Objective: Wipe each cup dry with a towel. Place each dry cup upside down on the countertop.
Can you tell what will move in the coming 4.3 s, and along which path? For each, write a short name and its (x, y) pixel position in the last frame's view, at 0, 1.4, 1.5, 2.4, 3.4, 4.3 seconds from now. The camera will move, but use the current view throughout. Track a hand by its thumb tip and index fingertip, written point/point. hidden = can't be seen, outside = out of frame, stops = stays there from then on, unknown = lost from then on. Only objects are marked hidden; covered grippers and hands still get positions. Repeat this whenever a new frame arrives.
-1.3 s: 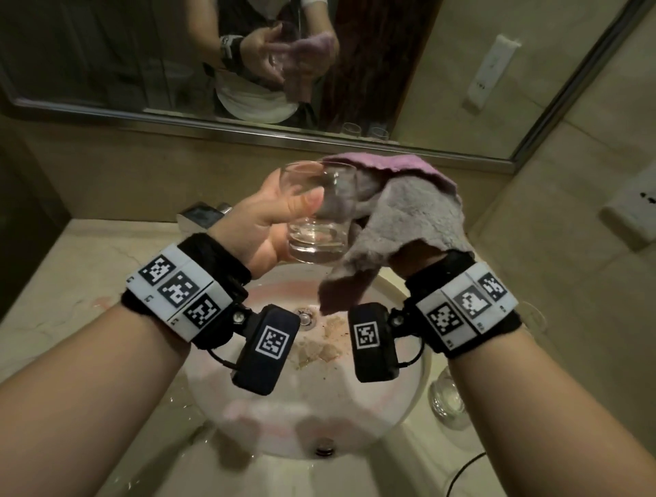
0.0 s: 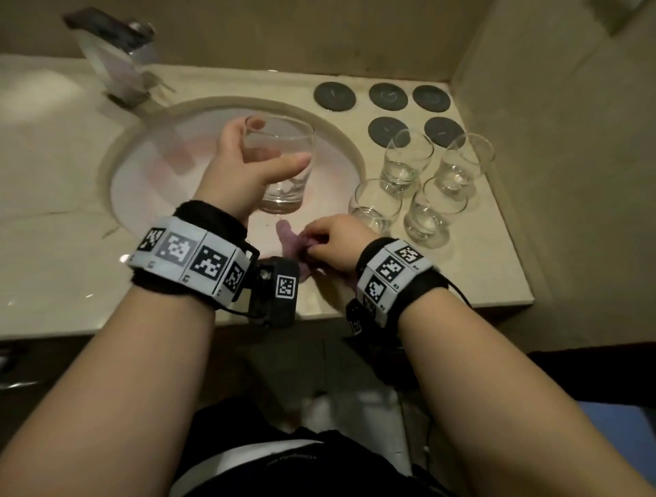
purple and grey towel: (295, 246) (332, 275) stops
clear glass cup: (278, 164) (503, 194) (493, 200) (485, 216) stops
clear glass cup: (374, 208) (374, 208) (374, 208) (379, 201) (291, 11) (333, 70)
left hand: (317, 151)/(273, 116) (451, 192)/(423, 152) (438, 206)/(415, 158) (396, 212)/(392, 166) (222, 60)/(204, 40) (281, 72)/(277, 70)
right hand: (308, 247)/(297, 241) (475, 211)/(526, 178) (468, 217)/(516, 186) (518, 200)/(573, 148) (281, 19)/outside (328, 72)/(338, 46)

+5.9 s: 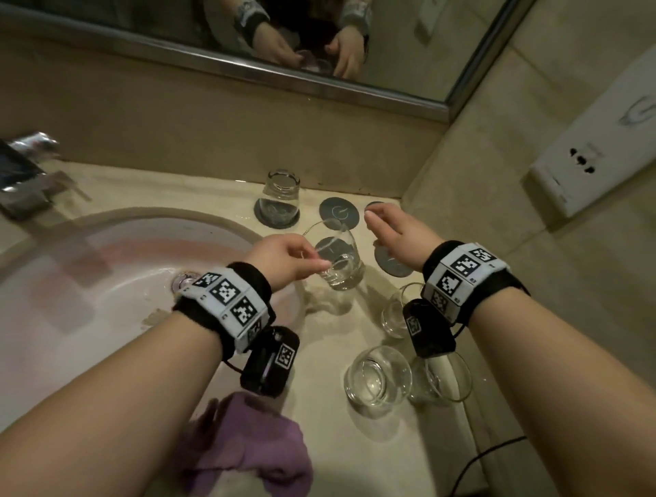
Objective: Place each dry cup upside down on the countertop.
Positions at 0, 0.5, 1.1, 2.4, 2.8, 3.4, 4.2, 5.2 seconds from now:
clear glass cup: (334, 253) (350, 183) (346, 195) (344, 200) stops
clear glass cup: (377, 379) (377, 379) (377, 379) (377, 379) (377, 379) (370, 326) (326, 181) (387, 200)
left hand: (333, 263)/(320, 264) (322, 200)/(316, 195) (299, 223)/(304, 219) (290, 235)/(293, 235) (393, 324)/(377, 310) (346, 304)/(356, 303) (268, 198)/(265, 205) (332, 236)/(332, 241)
right hand: (362, 212)/(362, 211) (351, 179)/(361, 159) (342, 188)/(349, 161) (341, 193)/(357, 156) (388, 201)/(404, 176) (409, 221)/(419, 204) (326, 184)/(340, 148) (384, 205)/(394, 176)

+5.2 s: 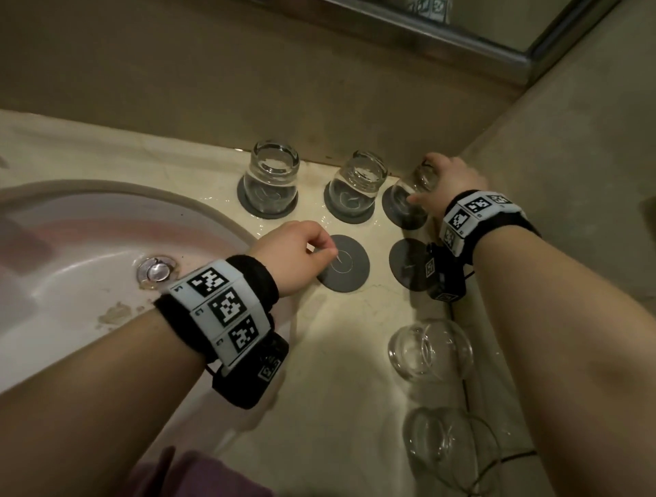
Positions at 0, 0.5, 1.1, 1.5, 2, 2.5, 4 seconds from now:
clear glass cup: (429, 351) (429, 351) (440, 358) (422, 318) (338, 231) (338, 257) (368, 321)
left hand: (336, 246)/(335, 252) (386, 289)/(389, 281) (421, 361)/(430, 356) (400, 298)/(399, 306) (314, 230)/(318, 228) (281, 250)/(287, 228) (441, 467)/(450, 447)
right hand: (409, 196)/(428, 155) (440, 205)/(466, 157) (478, 272)/(495, 233) (452, 259)/(448, 237) (344, 238)/(373, 187) (341, 259)/(353, 209) (483, 335)/(515, 281)

